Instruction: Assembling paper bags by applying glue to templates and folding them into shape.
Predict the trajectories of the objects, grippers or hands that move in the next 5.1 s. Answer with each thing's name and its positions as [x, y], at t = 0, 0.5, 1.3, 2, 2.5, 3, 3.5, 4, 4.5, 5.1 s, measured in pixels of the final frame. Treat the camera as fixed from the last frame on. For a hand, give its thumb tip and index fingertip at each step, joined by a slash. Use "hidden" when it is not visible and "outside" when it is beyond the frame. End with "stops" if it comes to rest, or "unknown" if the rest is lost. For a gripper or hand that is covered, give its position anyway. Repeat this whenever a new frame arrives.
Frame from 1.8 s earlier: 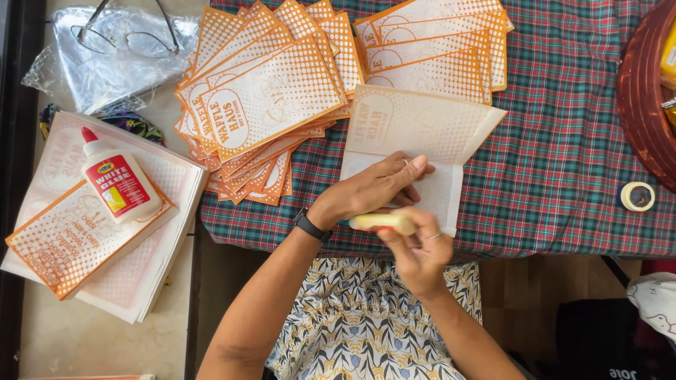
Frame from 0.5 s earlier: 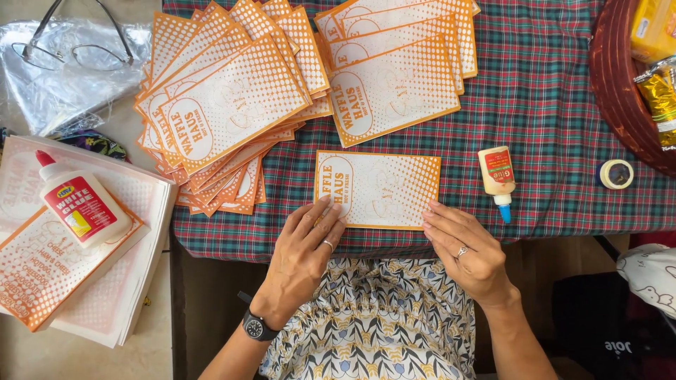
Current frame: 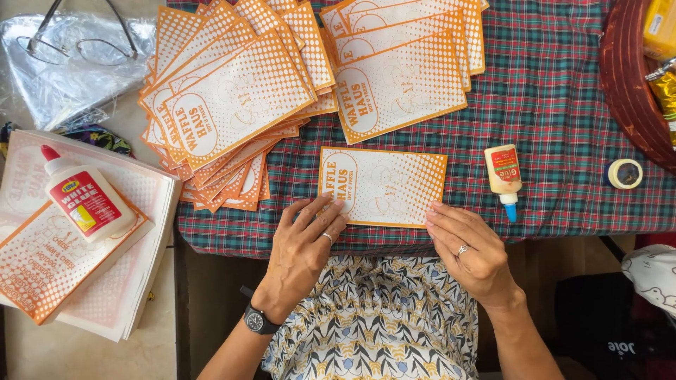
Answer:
orange and white paper bag template: [382, 187] [384, 187] [372, 183] [371, 201] [379, 243] [380, 273] [275, 142] [236, 72] stops
orange and white paper bag template: [401, 88] [401, 88] [401, 88] [401, 88] [401, 88] [401, 88] [401, 88] [386, 147] [404, 127] [393, 78]
left hand: [338, 225]/[347, 217] [340, 224]/[349, 217] [421, 186]/[419, 148] [378, 278]/[370, 204] [358, 257]/[353, 248] [323, 265]/[321, 259] [163, 160]/[149, 157] [208, 159]/[218, 104] [380, 173]/[383, 151] [327, 111]/[337, 99]
right hand: [428, 227]/[423, 226] [428, 223]/[424, 223] [431, 223]/[429, 157] [423, 260]/[421, 181] [429, 268]/[438, 240] [452, 249]/[454, 233] [411, 162]/[417, 116] [404, 223]/[397, 195] [521, 175]/[533, 157] [486, 186]/[499, 159]

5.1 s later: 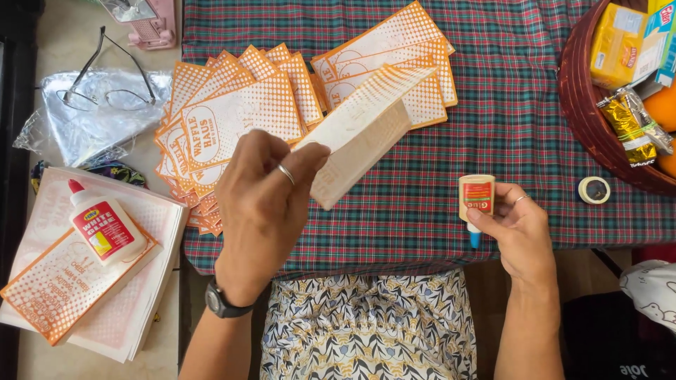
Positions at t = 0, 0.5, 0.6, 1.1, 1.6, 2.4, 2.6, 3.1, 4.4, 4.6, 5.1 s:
small glue bottle with blue tip: [476, 203] [462, 200] [461, 200] [406, 251] [462, 215] [501, 193] [500, 196] [496, 191] stops
orange and white paper bag template: [357, 135] [334, 173] [328, 180] [358, 202] [353, 161] [372, 195] [370, 204] [370, 201] [376, 223] stops
left hand: [312, 156]/[320, 147] [289, 206]/[297, 209] [283, 219]/[295, 224] [315, 191]/[326, 202] [357, 204]/[366, 187] [373, 220]/[392, 190] [374, 227]/[391, 191] [371, 206]/[384, 193] [325, 262]/[312, 257] [323, 262]/[313, 253] [319, 257]/[315, 252]
right hand: [468, 213]/[479, 188] [472, 200]/[467, 181] [472, 198]/[466, 182] [403, 256]/[398, 247] [479, 214]/[477, 194] [510, 193]/[524, 181] [510, 196]/[523, 184] [496, 186]/[501, 174] [349, 266]/[356, 243] [344, 264]/[349, 234] [347, 264]/[352, 240]

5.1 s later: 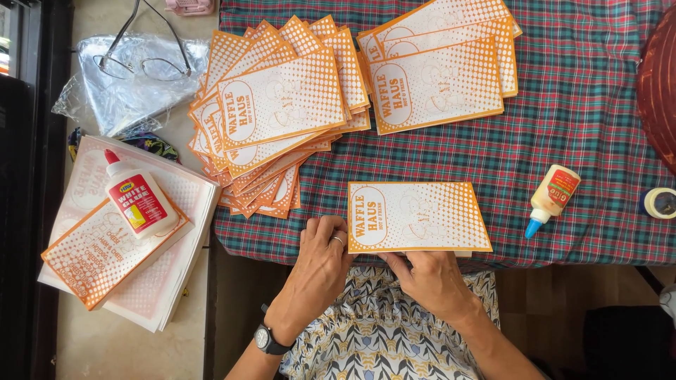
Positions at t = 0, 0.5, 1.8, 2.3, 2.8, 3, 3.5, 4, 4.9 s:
left hand: [352, 247]/[348, 241] [356, 248]/[346, 243] [341, 247]/[345, 258] [350, 245]/[347, 236] [351, 244]/[353, 229] [354, 246]/[353, 234] [353, 245]/[345, 245] [351, 239]/[361, 240] [348, 243]/[363, 252]
right hand: [380, 256]/[387, 232] [379, 252]/[389, 225] [413, 251]/[414, 230] [390, 251]/[402, 231] [389, 250]/[400, 226] [391, 251]/[399, 229] [391, 248]/[400, 232] [393, 248]/[401, 226] [437, 243]/[431, 240]

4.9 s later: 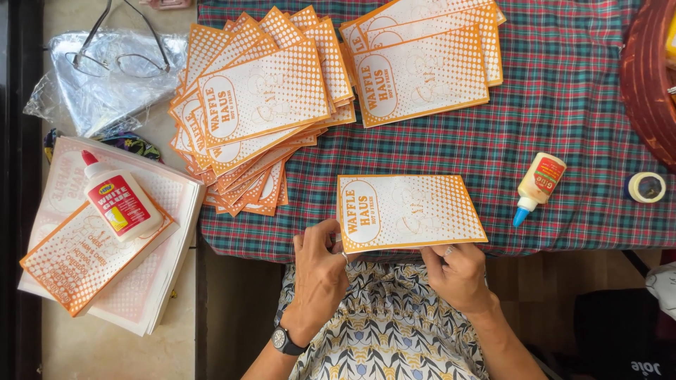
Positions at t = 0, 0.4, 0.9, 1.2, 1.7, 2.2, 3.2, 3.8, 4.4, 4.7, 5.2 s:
small glue bottle with blue tip: [540, 183] [540, 183] [541, 183] [547, 189] [502, 203] [503, 192] [493, 249] [370, 247] [525, 192] [531, 193] [531, 193]
orange and white paper bag template: [408, 213] [402, 213] [400, 209] [400, 207] [394, 197] [395, 206] [400, 206] [401, 193] [400, 209] stops
left hand: [336, 243]/[351, 252] [387, 248]/[364, 227] [396, 243]/[378, 223] [423, 231]/[423, 230] [432, 219]/[436, 199] [439, 234]/[436, 193] [428, 224]/[439, 186] [423, 189]/[405, 215] [414, 279]/[424, 281] [341, 250]/[361, 238] [345, 247]/[358, 233]
right hand: [426, 240]/[420, 237] [421, 252]/[422, 235] [527, 193]/[564, 171] [533, 193]/[543, 180] [492, 207]/[509, 195] [494, 195]/[511, 187] [480, 254]/[491, 239] [365, 251]/[373, 237] [530, 187]/[548, 160] [450, 250]/[452, 243] [443, 249]/[445, 242]

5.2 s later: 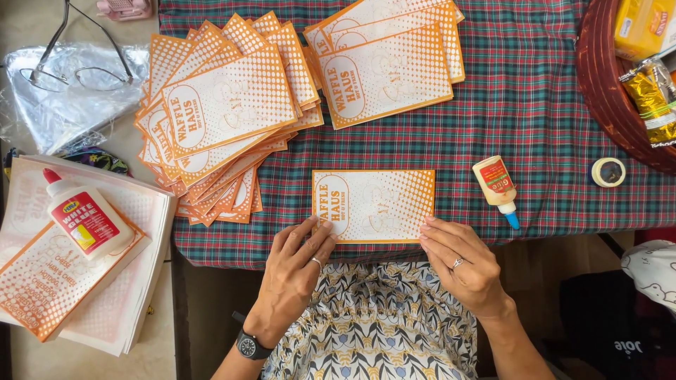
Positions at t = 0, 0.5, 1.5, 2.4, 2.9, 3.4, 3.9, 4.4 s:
orange and white paper bag template: [374, 207] [374, 208] [375, 208] [380, 203] [370, 234] [226, 101] [224, 113] [224, 113]
orange and white paper bag template: [387, 77] [387, 77] [387, 77] [387, 77] [393, 111] [373, 194] [402, 192] [410, 189]
left hand: [323, 249]/[335, 234] [324, 250]/[336, 232] [327, 251]/[334, 232] [327, 190]/[321, 166] [342, 272]/[384, 221] [275, 134]/[223, 93] [433, 255]/[413, 230] [401, 234]/[391, 237]
right hand: [420, 245]/[421, 238] [419, 244]/[419, 239] [421, 241]/[421, 190] [424, 237]/[426, 173] [397, 175]/[399, 128] [392, 243]/[382, 210] [457, 201]/[449, 176] [499, 199]/[525, 172]

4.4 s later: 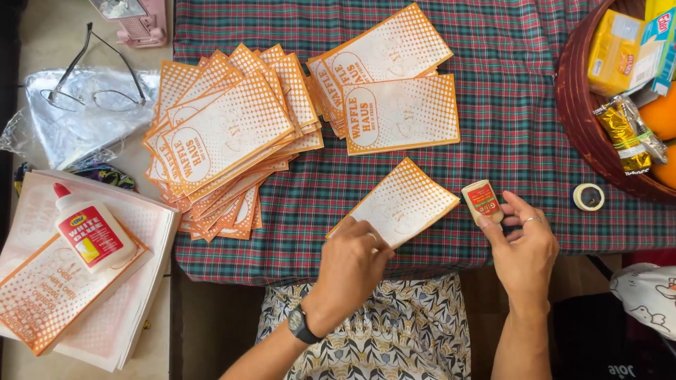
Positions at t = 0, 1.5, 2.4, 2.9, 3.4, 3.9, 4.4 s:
small glue bottle with blue tip: [484, 204] [451, 180] [478, 183] [447, 189] [477, 196] [442, 186] [433, 174]
orange and white paper bag template: [399, 208] [354, 199] [341, 216] [337, 193] [343, 213] [343, 204] [344, 205]
left hand: [392, 251]/[382, 253] [381, 229]/[390, 202] [360, 224]/[380, 201] [368, 210]/[379, 195] [368, 218]/[380, 206] [376, 226]/[378, 184] [383, 248]/[380, 184]
right hand: [484, 220]/[508, 194] [453, 172]/[439, 145] [476, 188]/[493, 171] [448, 192]/[466, 177] [480, 177]/[482, 162] [442, 189]/[454, 172] [431, 175]/[442, 166]

